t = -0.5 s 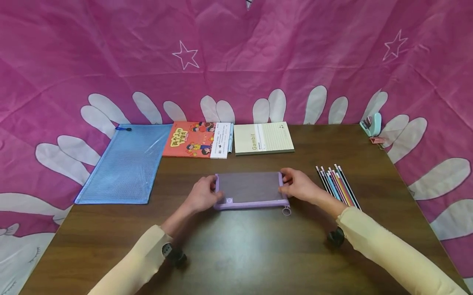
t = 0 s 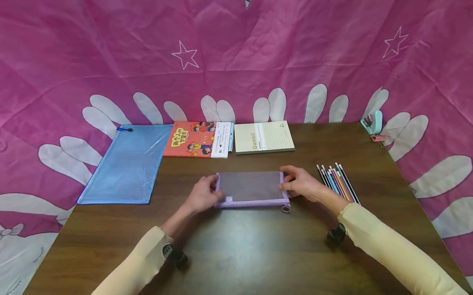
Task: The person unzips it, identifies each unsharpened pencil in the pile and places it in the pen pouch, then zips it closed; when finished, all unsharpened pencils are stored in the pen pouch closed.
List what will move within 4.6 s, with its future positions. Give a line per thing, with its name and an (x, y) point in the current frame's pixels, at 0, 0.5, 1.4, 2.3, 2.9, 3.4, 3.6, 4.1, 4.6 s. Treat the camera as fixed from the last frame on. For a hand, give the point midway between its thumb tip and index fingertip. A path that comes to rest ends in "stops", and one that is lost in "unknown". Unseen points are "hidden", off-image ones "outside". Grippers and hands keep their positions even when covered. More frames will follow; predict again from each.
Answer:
purple mesh pen pouch: (251, 188) (251, 187) (246, 182) (246, 181) (247, 183) (255, 184) (259, 184) (258, 188) (257, 188)
left hand: (218, 184) (225, 186) (273, 203) (270, 199) (269, 203) (238, 201) (222, 203) (227, 205) (253, 202)
right hand: (276, 178) (276, 178) (275, 177) (275, 179) (274, 182) (282, 178) (286, 177) (286, 176) (282, 174)

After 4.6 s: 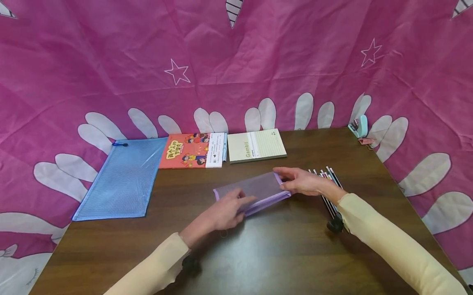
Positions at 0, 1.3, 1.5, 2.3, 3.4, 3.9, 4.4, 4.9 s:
black striped unsharpened pencil: (322, 197) (322, 197) (322, 199) (306, 192) (256, 184) (248, 187) hidden hidden
left hand: (248, 207) (242, 196) (242, 197) (241, 196) (245, 191) (244, 188) stops
right hand: (275, 178) (314, 188) (313, 190) (304, 181) (257, 183) (250, 185) (269, 175) (317, 183)

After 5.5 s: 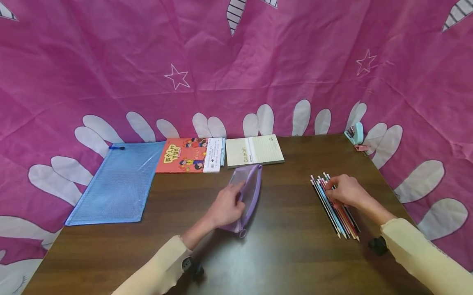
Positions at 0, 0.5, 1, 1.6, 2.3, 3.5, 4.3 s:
gray striped unsharpened pencil: hidden hidden hidden (329, 206) (317, 196) (256, 188) hidden
right hand: (325, 193) (325, 196) (324, 195) (321, 197) (311, 184) (259, 180) (269, 180)

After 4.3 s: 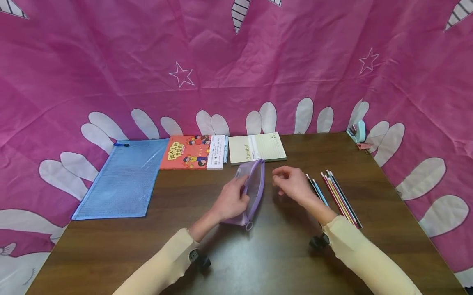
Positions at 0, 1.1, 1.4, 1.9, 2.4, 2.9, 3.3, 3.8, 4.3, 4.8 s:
red striped unsharpened pencil: (336, 202) (336, 202) (336, 202) (334, 203) (328, 193) (305, 187) (279, 182) (262, 182) (253, 184) hidden
right hand: (272, 177) (330, 194) (329, 194) (326, 196) (322, 184) (303, 177) (281, 174) (264, 176) (254, 183) (260, 180)

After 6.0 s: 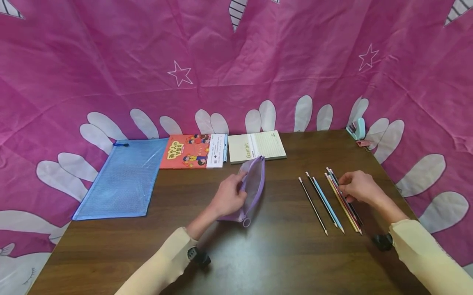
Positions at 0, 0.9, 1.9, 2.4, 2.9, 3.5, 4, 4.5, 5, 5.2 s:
yellow unsharpened pencil: (342, 202) (339, 203) (319, 191) (293, 180) (269, 175) (260, 178) (254, 182) (250, 182) hidden hidden
right hand: (337, 188) (331, 192) (315, 179) (293, 169) (272, 166) (263, 166) (256, 173) (252, 176) (256, 176) (269, 170)

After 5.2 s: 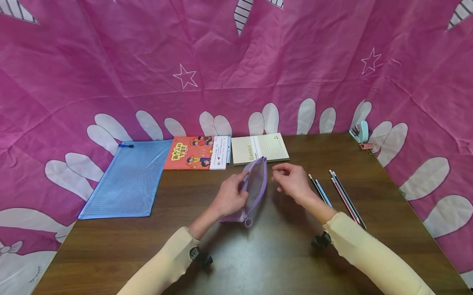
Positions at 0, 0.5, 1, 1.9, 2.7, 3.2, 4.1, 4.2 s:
dark striped unsharpened pencil: (350, 200) (350, 200) (350, 200) (351, 200) (357, 201) (354, 196) (296, 176) (289, 176)
right hand: (272, 172) (328, 169) (343, 182) (344, 187) (349, 190) (345, 181) (296, 165) (291, 164)

